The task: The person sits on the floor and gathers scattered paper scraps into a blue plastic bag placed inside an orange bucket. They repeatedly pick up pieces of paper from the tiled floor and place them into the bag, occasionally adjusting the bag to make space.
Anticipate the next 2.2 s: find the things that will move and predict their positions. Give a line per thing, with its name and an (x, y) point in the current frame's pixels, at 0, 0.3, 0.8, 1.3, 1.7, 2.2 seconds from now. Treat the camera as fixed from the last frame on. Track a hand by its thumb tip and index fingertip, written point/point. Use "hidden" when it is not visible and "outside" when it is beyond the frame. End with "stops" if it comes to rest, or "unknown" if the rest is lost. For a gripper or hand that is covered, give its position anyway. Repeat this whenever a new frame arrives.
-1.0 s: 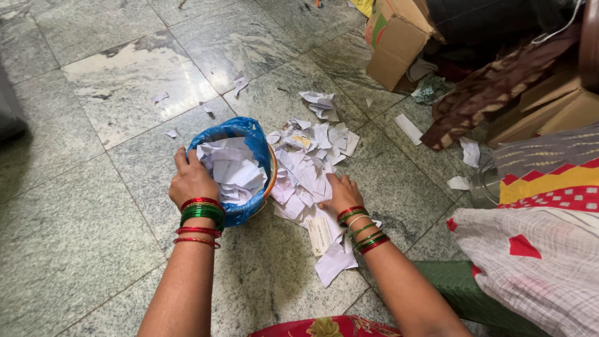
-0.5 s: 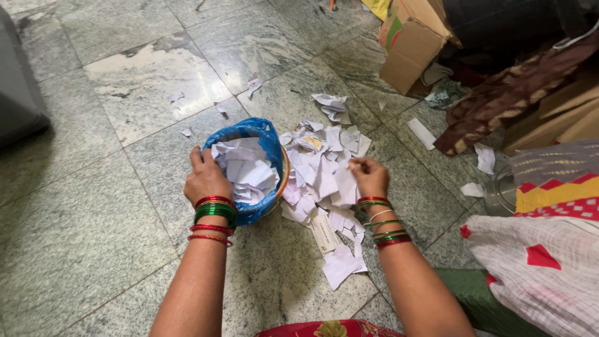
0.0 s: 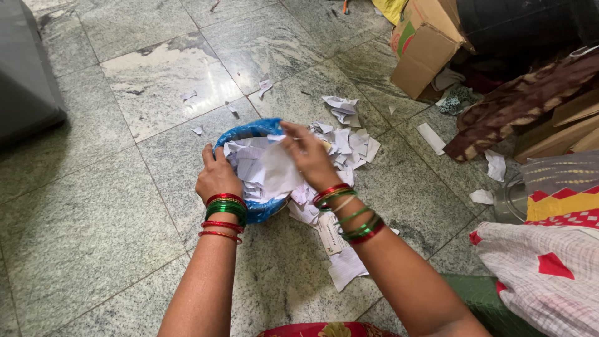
handful of white paper scraps: (280, 168) (255, 171) (267, 176) stops
large torn white paper scraps: (344, 262) (344, 262) (344, 262) (344, 254) (346, 214) (354, 201)
right hand: (284, 139)/(282, 126) (261, 181)/(257, 184) (295, 165)/(285, 160) (333, 241)/(331, 242) (313, 260)/(305, 234) (358, 209)/(384, 194)

